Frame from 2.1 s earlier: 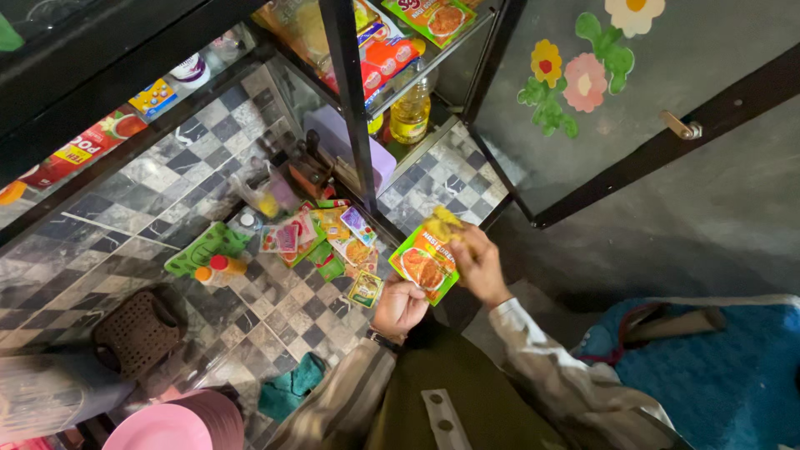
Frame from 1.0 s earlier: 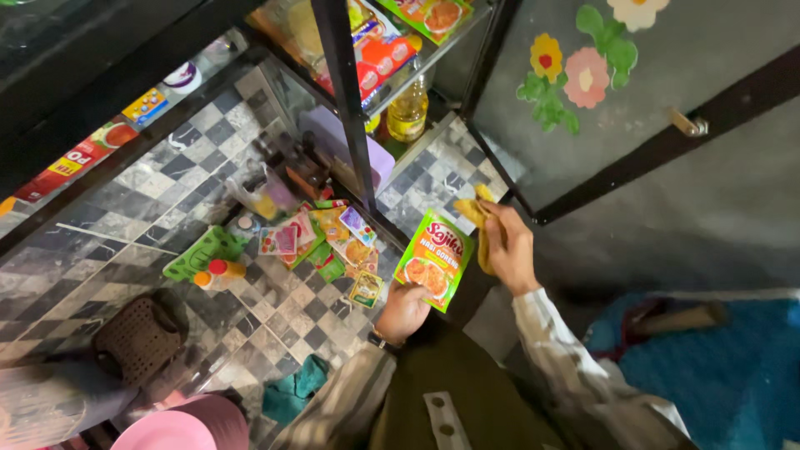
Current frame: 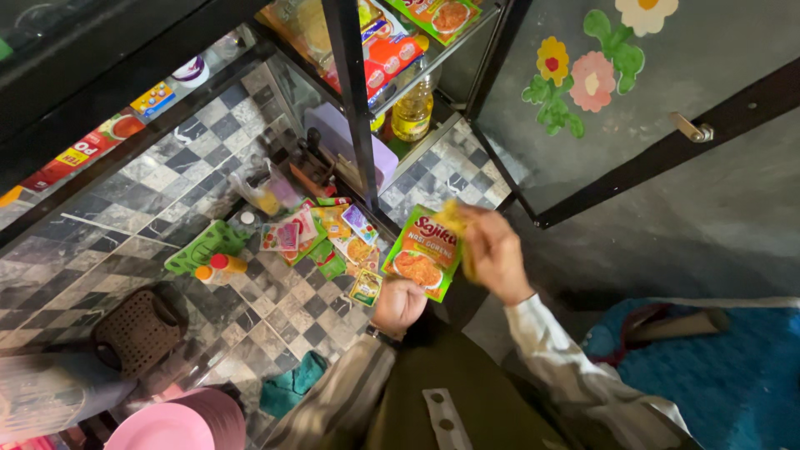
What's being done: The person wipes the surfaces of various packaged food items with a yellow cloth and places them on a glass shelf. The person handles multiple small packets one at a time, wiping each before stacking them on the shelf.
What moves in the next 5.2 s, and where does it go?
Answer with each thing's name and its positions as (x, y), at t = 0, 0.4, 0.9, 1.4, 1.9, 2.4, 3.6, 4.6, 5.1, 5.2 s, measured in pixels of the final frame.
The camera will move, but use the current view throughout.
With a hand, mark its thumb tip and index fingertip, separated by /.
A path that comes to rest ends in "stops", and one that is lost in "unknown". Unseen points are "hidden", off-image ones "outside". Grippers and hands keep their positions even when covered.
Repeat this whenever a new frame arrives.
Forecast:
yellow cloth: (458, 225) (428, 237) (431, 230) (436, 213) (402, 255) (482, 253) (400, 262) (392, 260) (479, 228) (454, 232)
green Sajiku seasoning packet: (425, 252) (422, 254) (428, 255) (439, 267) (436, 237) (434, 248) (451, 244) (434, 242) (417, 253) (414, 252)
left hand: (417, 290)/(420, 247) (417, 290)/(423, 245) (427, 287)/(431, 242) (434, 302)/(439, 264) (423, 276)/(421, 239) (421, 291)/(427, 242) (418, 267)/(429, 243) (413, 295)/(412, 250) (405, 296)/(408, 249) (405, 288)/(406, 249)
right hand: (471, 229)/(463, 215) (441, 257)/(426, 236) (445, 245)/(433, 229) (454, 225)/(442, 207) (422, 277)/(402, 256) (481, 223)/(464, 202) (416, 280)/(395, 261) (407, 278)/(390, 251) (486, 223)/(477, 203) (465, 249)/(452, 224)

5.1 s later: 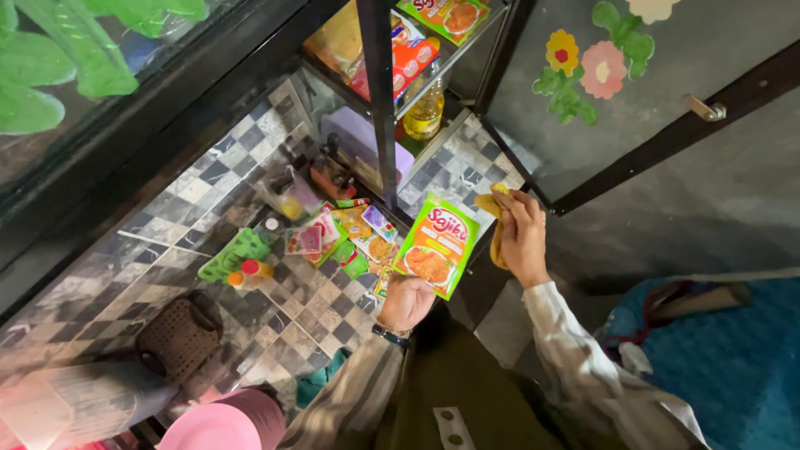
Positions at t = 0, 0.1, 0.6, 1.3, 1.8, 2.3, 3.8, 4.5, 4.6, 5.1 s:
yellow cloth: (496, 219) (473, 223) (487, 250) (488, 66) (463, 20) (479, 40) (402, 239) (425, 272) (424, 255) (391, 249)
green Sajiku seasoning packet: (436, 246) (433, 246) (439, 224) (439, 31) (412, 14) (416, 24) hidden hidden hidden hidden
green Sajiku seasoning packet: (329, 244) (329, 244) (329, 244) (329, 244) (329, 244) (329, 244) (323, 235) (369, 287) (376, 287) (403, 303)
left hand: (428, 288)/(427, 243) (427, 282)/(425, 244) (432, 260)/(435, 224) (438, 71)/(415, 41) (436, 55)/(413, 33) (439, 57)/(417, 37) (313, 254)/(317, 253) (382, 301)/(382, 288) (392, 307)/(385, 282) (409, 332)/(409, 290)
right hand: (503, 213)/(493, 195) (485, 238)/(472, 215) (487, 224)/(478, 204) (474, 37)/(471, 38) (446, 1)/outside (464, 13)/(461, 11) (408, 222)/(392, 231) (427, 264)/(417, 261) (425, 253)/(418, 245) (407, 253)/(395, 240)

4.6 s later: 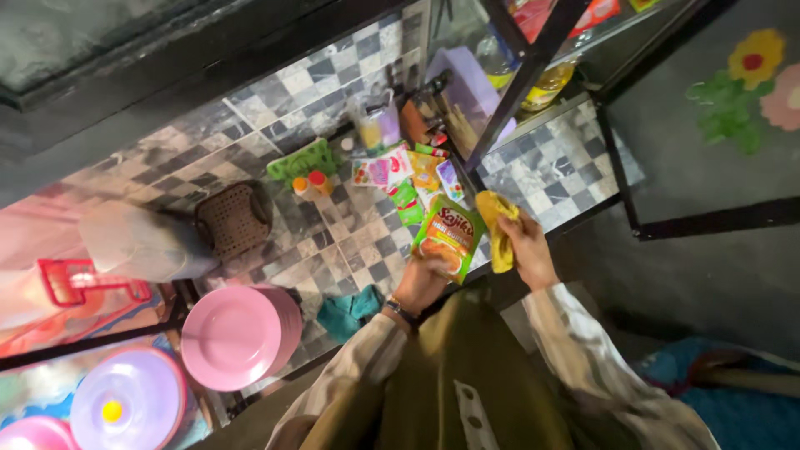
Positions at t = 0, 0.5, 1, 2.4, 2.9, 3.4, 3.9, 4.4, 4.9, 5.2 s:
yellow cloth: (498, 228) (481, 207) (435, 263) (538, 270) (456, 238) (475, 242) (481, 210) (435, 259) (534, 224) (449, 248)
green Sajiku seasoning packet: (448, 239) (474, 263) (472, 232) (479, 247) (478, 238) (471, 250) (476, 263) (482, 232) (475, 241) (480, 244)
left hand: (450, 265)/(451, 240) (461, 295)/(475, 255) (449, 261)/(462, 235) (458, 274)/(471, 238) (425, 236)/(459, 228) (431, 245)/(460, 232) (428, 238)/(476, 231) (416, 228)/(453, 231) (425, 234)/(461, 220) (462, 267)/(468, 245)
right hand: (500, 227)/(494, 217) (496, 216)/(489, 199) (453, 282)/(440, 259) (539, 235)/(530, 225) (463, 263)/(462, 237) (492, 255)/(483, 237) (498, 228)/(488, 204) (449, 283)/(438, 258) (540, 220)/(535, 202) (472, 267)/(451, 253)

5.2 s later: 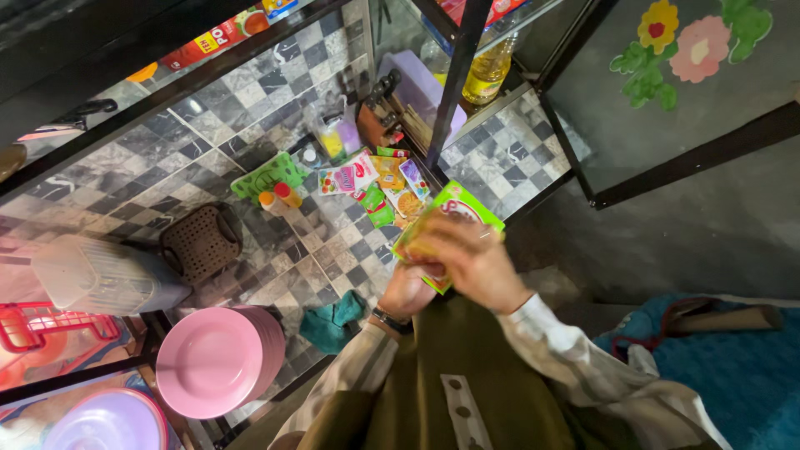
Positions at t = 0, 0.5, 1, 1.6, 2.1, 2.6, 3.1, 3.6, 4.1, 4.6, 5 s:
yellow cloth: (419, 241) (530, 222) (450, 214) (459, 212) (422, 240) (421, 245) (479, 206) (412, 248) (483, 202) (437, 204) (478, 210)
green Sajiku seasoning packet: (448, 234) (442, 244) (431, 245) (439, 241) (437, 228) (443, 234) (438, 242) (436, 220) (434, 232) (430, 245) (430, 235)
left hand: (436, 261)/(438, 238) (439, 279)/(442, 239) (433, 272)/(433, 231) (417, 243)/(435, 222) (383, 228)/(421, 220) (431, 262)/(438, 228) (427, 278)/(428, 234) (397, 230)/(415, 227) (415, 255)/(426, 221) (432, 278)/(432, 234) (423, 276)/(423, 227)
right hand: (443, 256)/(420, 245) (487, 217)/(472, 207) (470, 241)/(445, 215) (465, 214)/(465, 189) (443, 268)/(421, 248) (444, 258)/(420, 244) (476, 219)/(464, 195) (431, 277)/(409, 252) (486, 211)/(474, 190) (437, 230)/(432, 209) (493, 215)/(473, 197)

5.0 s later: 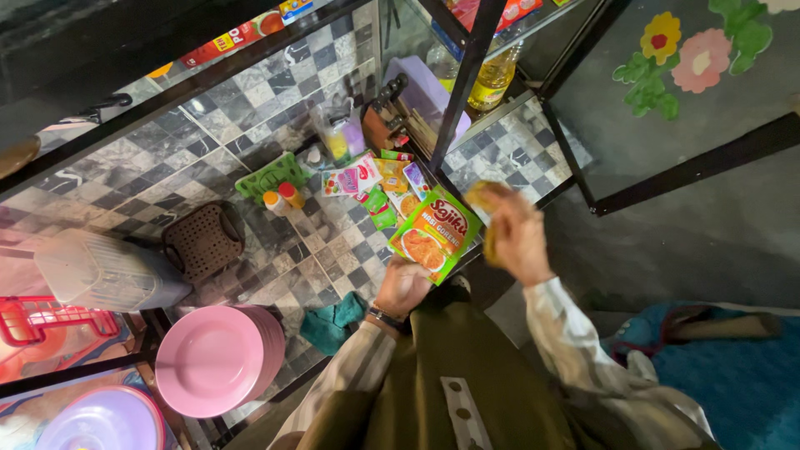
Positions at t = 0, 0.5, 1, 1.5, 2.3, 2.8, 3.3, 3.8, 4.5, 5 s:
yellow cloth: (485, 210) (436, 228) (454, 224) (453, 205) (463, 208) (508, 260) (504, 227) (453, 230) (424, 256) (492, 226)
green Sajiku seasoning packet: (435, 235) (443, 239) (437, 238) (444, 251) (439, 241) (466, 242) (455, 243) (457, 249) (464, 231) (450, 244)
left hand: (428, 276)/(428, 227) (441, 275)/(440, 234) (430, 268)/(429, 225) (440, 281)/(442, 238) (438, 277)/(437, 236) (437, 275)/(475, 260) (444, 265)/(445, 226) (455, 286)/(457, 253) (423, 248)/(447, 230) (407, 236)/(440, 224)
right hand: (499, 215)/(480, 197) (449, 243)/(433, 222) (478, 237)/(457, 220) (473, 222)/(454, 202) (476, 231)/(465, 208) (511, 219)/(480, 219) (503, 208)/(501, 196) (478, 252)/(450, 231) (437, 277)/(424, 252) (499, 224)/(482, 206)

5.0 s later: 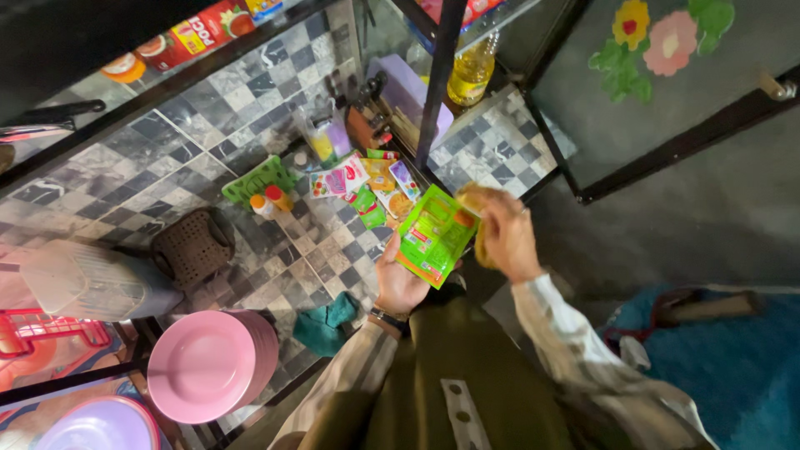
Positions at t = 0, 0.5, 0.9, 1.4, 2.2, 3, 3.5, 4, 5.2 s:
yellow cloth: (476, 215) (455, 226) (451, 222) (450, 197) (442, 208) (425, 234) (474, 201) (422, 225) (487, 207)
green Sajiku seasoning packet: (436, 235) (432, 230) (432, 231) (441, 249) (441, 252) (432, 222) (427, 232) (434, 236) (428, 239)
left hand: (393, 229)/(426, 216) (389, 228)/(422, 214) (428, 253)/(430, 221) (438, 275)/(441, 234) (441, 283)/(444, 238) (423, 268)/(423, 221) (423, 272)/(426, 224) (431, 271)/(435, 246) (422, 272)/(421, 236)
right hand: (483, 213)/(465, 195) (469, 245)/(449, 227) (469, 236)/(451, 217) (474, 212)/(451, 200) (465, 223)/(441, 208) (445, 238)/(425, 220) (489, 194)/(477, 169) (441, 248)/(425, 233) (491, 194)/(481, 180)

